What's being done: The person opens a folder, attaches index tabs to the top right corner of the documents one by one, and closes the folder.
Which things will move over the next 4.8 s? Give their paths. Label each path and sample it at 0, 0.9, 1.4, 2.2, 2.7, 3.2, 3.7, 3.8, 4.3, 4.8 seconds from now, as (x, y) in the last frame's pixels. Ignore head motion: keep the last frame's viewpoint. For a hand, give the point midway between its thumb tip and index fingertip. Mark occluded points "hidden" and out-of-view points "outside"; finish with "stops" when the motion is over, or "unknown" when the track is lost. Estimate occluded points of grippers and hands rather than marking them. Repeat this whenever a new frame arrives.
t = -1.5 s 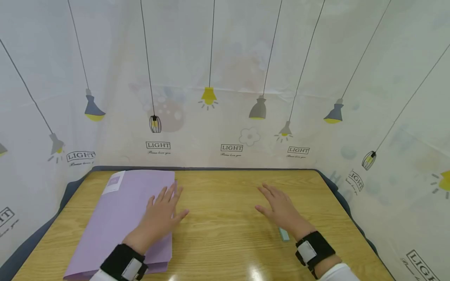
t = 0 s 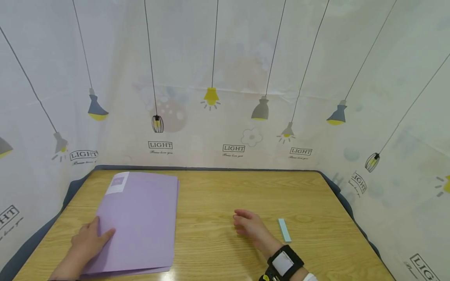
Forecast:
purple folder with documents: (137, 221) (172, 224) (195, 225) (213, 225) (213, 224) (213, 224) (213, 222) (213, 222) (209, 223) (202, 227)
left hand: (113, 218) (147, 223) (169, 225) (188, 226) (217, 241) (216, 253) (209, 246) (207, 244) (195, 240) (177, 227)
right hand: (235, 210) (247, 209) (253, 210) (256, 210) (260, 209) (260, 209) (255, 220) (252, 224) (247, 233) (249, 235)

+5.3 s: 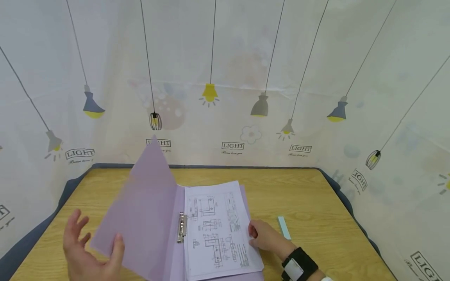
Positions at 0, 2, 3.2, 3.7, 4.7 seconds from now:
purple folder with documents: (172, 226) (164, 226) (156, 217) stops
left hand: (105, 219) (120, 249) (202, 215) (195, 212) (193, 216)

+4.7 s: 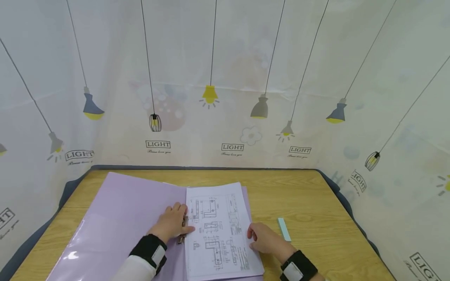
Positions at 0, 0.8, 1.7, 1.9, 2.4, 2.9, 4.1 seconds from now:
light blue index tab pad: (284, 229) (281, 221) (281, 225) (280, 225) (275, 224) (253, 218) (224, 229)
left hand: (193, 217) (193, 216) (193, 216) (193, 216) (192, 217) (203, 213) (217, 226)
right hand: (248, 237) (275, 222) (281, 227) (280, 227) (274, 224) (251, 216) (231, 226)

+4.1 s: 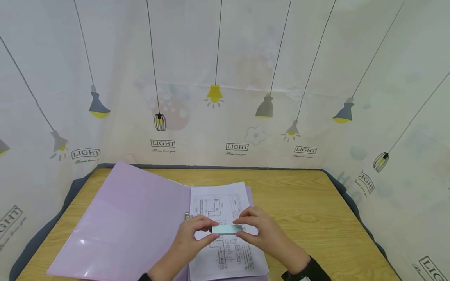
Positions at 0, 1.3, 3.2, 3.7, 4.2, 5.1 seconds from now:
single light blue index tab: hidden (228, 225) (243, 207) (244, 207) stops
right hand: (235, 226) (237, 216) (251, 205) (252, 205) (253, 204) (256, 203)

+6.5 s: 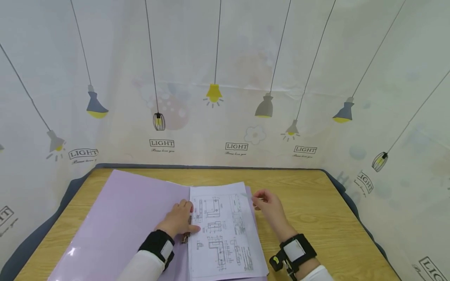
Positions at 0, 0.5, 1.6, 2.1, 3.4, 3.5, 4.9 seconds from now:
single light blue index tab: (246, 198) (243, 190) (241, 194) (240, 194) (240, 195) (240, 195) (245, 197)
right hand: (252, 194) (247, 185) (244, 189) (244, 190) (244, 193) (245, 192) (250, 197)

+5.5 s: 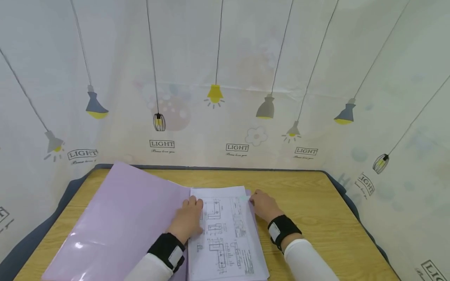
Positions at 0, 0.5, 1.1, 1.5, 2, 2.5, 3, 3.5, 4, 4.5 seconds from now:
left hand: (206, 213) (238, 208) (242, 206) (243, 206) (243, 205) (238, 206) (207, 212) (195, 215) stops
right hand: (251, 198) (251, 198) (251, 199) (249, 198) (260, 200) (259, 198) (259, 199) (259, 198) (261, 196) (256, 214)

